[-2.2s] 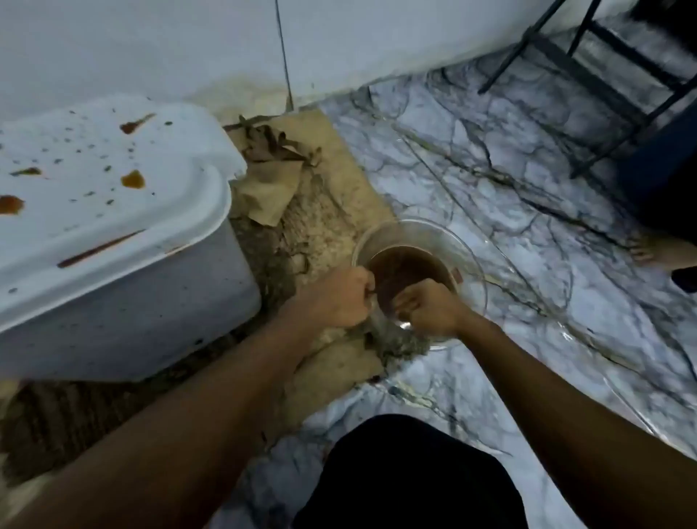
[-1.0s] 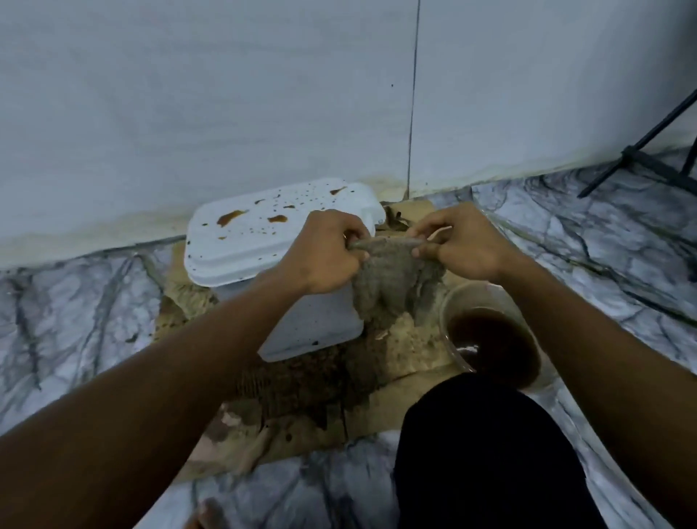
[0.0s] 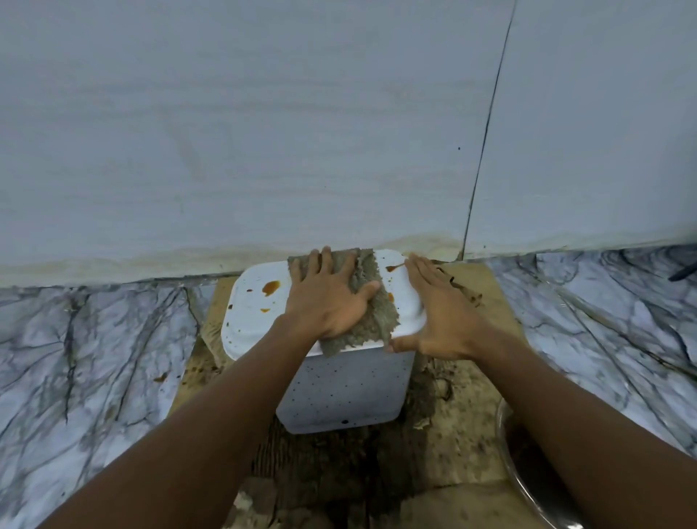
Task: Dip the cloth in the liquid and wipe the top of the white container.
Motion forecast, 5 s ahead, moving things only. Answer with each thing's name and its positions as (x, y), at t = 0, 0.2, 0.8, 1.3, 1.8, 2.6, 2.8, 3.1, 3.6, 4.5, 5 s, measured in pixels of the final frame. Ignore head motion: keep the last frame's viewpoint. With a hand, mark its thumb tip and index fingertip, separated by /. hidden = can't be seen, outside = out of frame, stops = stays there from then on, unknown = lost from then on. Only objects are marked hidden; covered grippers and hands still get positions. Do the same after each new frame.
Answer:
gray-brown cloth: (351, 300) (381, 300) (381, 295) (370, 294) (328, 313) (298, 304) (326, 311) (274, 310) (298, 318) (343, 315) (325, 319)
left hand: (377, 277)/(352, 245) (409, 281)/(392, 246) (410, 275)/(396, 243) (396, 273)/(382, 243) (348, 295)/(342, 260) (319, 277)/(302, 251) (347, 289)/(333, 256) (284, 284)/(269, 257) (315, 302)/(305, 265) (364, 321)/(366, 270) (353, 318)/(341, 268)
right hand: (381, 346)/(410, 255) (383, 348)/(408, 255) (384, 348)/(412, 254) (385, 349)/(414, 246) (385, 347)/(391, 264) (339, 351)/(346, 267) (339, 353)/(348, 267) (337, 351)/(343, 266) (342, 355)/(345, 265) (389, 351)/(409, 256) (359, 349)/(364, 266)

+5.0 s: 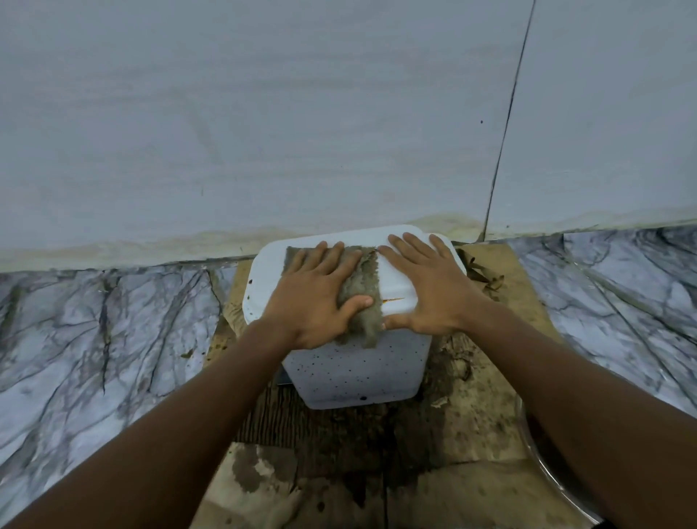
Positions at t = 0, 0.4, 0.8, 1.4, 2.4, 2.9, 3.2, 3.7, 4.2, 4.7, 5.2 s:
gray-brown cloth: (342, 293) (329, 289) (339, 264) (342, 260) (306, 257) (323, 258) (294, 275) (292, 266) (290, 306) (303, 263) (295, 289)
left hand: (370, 292)/(357, 243) (346, 268)/(334, 234) (353, 239)/(336, 220) (352, 233)/(339, 233) (305, 229)/(289, 239) (326, 233)/(307, 233) (281, 251)/(251, 253) (284, 241)/(268, 239) (290, 297)/(236, 298) (303, 236)/(286, 232) (291, 272)/(263, 253)
right hand: (376, 322)/(381, 241) (373, 324)/(380, 241) (355, 326)/(366, 230) (349, 330)/(368, 227) stops

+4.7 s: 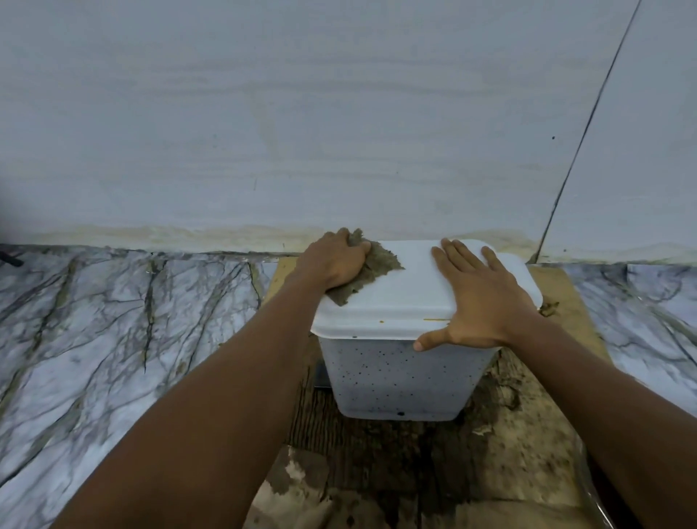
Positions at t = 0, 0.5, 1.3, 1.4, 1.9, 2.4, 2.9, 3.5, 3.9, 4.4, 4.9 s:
gray-brown cloth: (362, 267) (358, 293) (357, 301) (356, 301) (431, 294) (373, 295) (363, 298) (358, 288) (363, 303) (376, 273) (388, 280)
left hand: (367, 240)/(347, 234) (358, 277)/(327, 253) (367, 299)/(354, 267) (369, 299)/(356, 268) (475, 303)/(463, 257) (405, 299)/(392, 258) (382, 299)/(366, 261) (349, 261)/(331, 247) (392, 298)/(360, 267) (402, 248)/(369, 222) (410, 266)/(401, 234)
right hand: (412, 342)/(436, 239) (413, 345)/(434, 240) (434, 336)/(437, 249) (447, 336)/(446, 253) (468, 332)/(467, 254) (456, 331)/(457, 253) (455, 332)/(454, 255) (433, 324)/(439, 250) (436, 327)/(441, 251) (436, 322)/(442, 248) (434, 308)/(438, 240)

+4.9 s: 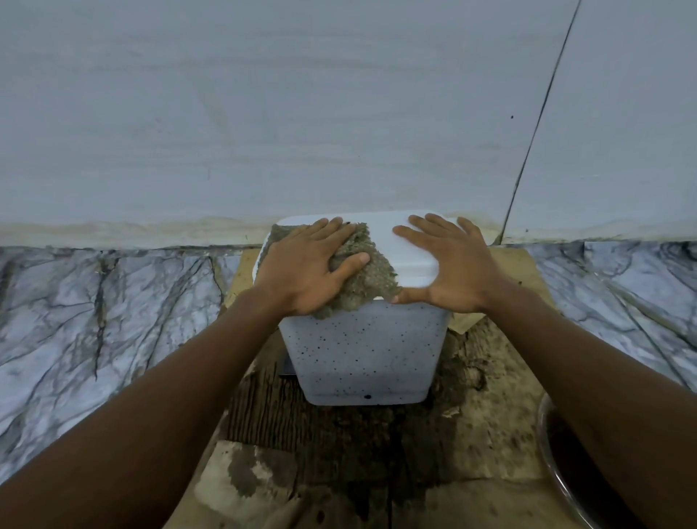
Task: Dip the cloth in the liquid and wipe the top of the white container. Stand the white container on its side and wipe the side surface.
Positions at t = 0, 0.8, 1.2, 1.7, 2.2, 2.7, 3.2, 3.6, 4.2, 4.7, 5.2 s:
gray-brown cloth: (343, 267) (393, 263) (402, 280) (320, 290) (315, 279) (334, 260) (316, 226) (313, 233) (326, 258) (340, 264) (380, 269)
white lidded plastic container: (365, 309) (372, 315) (372, 315) (372, 315) (372, 315) (366, 305) (359, 296) (366, 296) (363, 292) stops
left hand: (364, 252)/(355, 218) (435, 241)/(397, 211) (443, 286)/(428, 229) (342, 288)/(326, 244) (340, 275)/(324, 238) (360, 247)/(343, 218) (320, 207)/(311, 200) (337, 244)/(311, 205) (345, 265)/(301, 226) (371, 262)/(336, 230) (415, 274)/(389, 235)
right hand: (389, 295)/(395, 223) (428, 318)/(445, 221) (432, 329)/(447, 228) (415, 313)/(436, 224) (381, 301)/(401, 226) (380, 273)/(389, 214) (359, 231)/(384, 197) (382, 226)/(394, 197) (387, 213)/(397, 197) (385, 214)/(396, 198) (391, 213)/(396, 195)

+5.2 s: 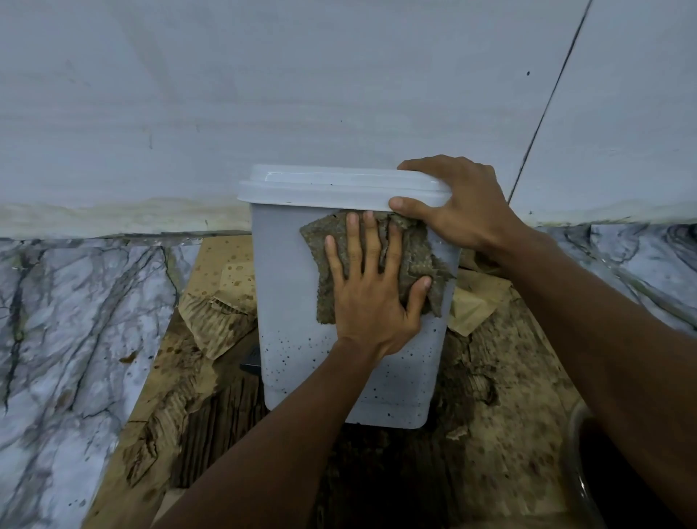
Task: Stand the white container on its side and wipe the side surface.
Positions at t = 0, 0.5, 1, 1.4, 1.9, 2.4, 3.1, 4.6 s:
gray-brown cloth: (376, 266) (402, 272) (385, 305) (400, 352) (389, 300) (353, 305) (335, 295) (349, 297)
left hand: (421, 272)/(387, 221) (450, 293)/(437, 236) (428, 325)/(419, 270) (432, 383)/(439, 333) (428, 319)/(420, 266) (380, 329)/(389, 278) (367, 311)/(363, 258) (381, 311)/(371, 259)

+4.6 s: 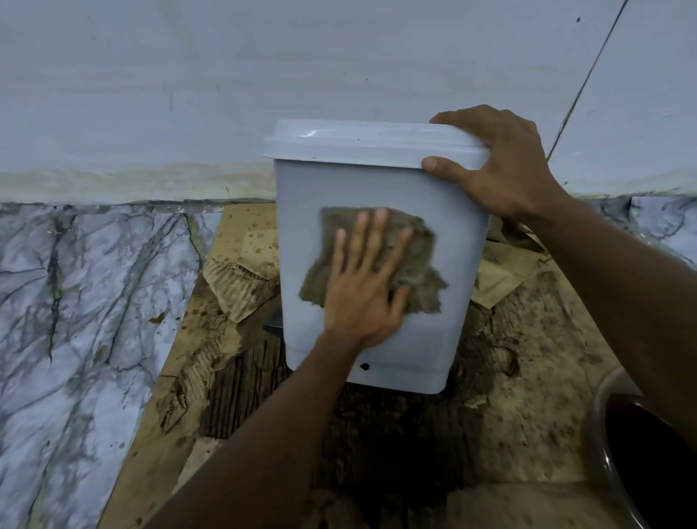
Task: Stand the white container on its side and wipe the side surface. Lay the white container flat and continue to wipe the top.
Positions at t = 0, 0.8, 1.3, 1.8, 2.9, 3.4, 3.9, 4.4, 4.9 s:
gray-brown cloth: (372, 261) (419, 322) (365, 222) (334, 219) (311, 218) (288, 161) (285, 176) (314, 193) (281, 193)
white lidded plastic container: (378, 254) (380, 252) (378, 254) (378, 254) (378, 257) (376, 270) (369, 282) (373, 302) (374, 292)
left hand: (406, 276)/(397, 222) (449, 361)/(466, 313) (402, 243)/(402, 195) (383, 206)/(336, 168) (317, 215)/(269, 189) (372, 155)/(364, 124) (297, 168)/(300, 145) (380, 229)/(389, 163) (304, 227)/(314, 164)
right hand: (427, 151)/(434, 120) (430, 152)/(436, 121) (437, 142)/(432, 118) (439, 145)/(434, 119) (438, 148)/(436, 119) (436, 172)/(440, 139) (422, 217)/(429, 149) (427, 259)/(435, 171) (425, 239)/(432, 161)

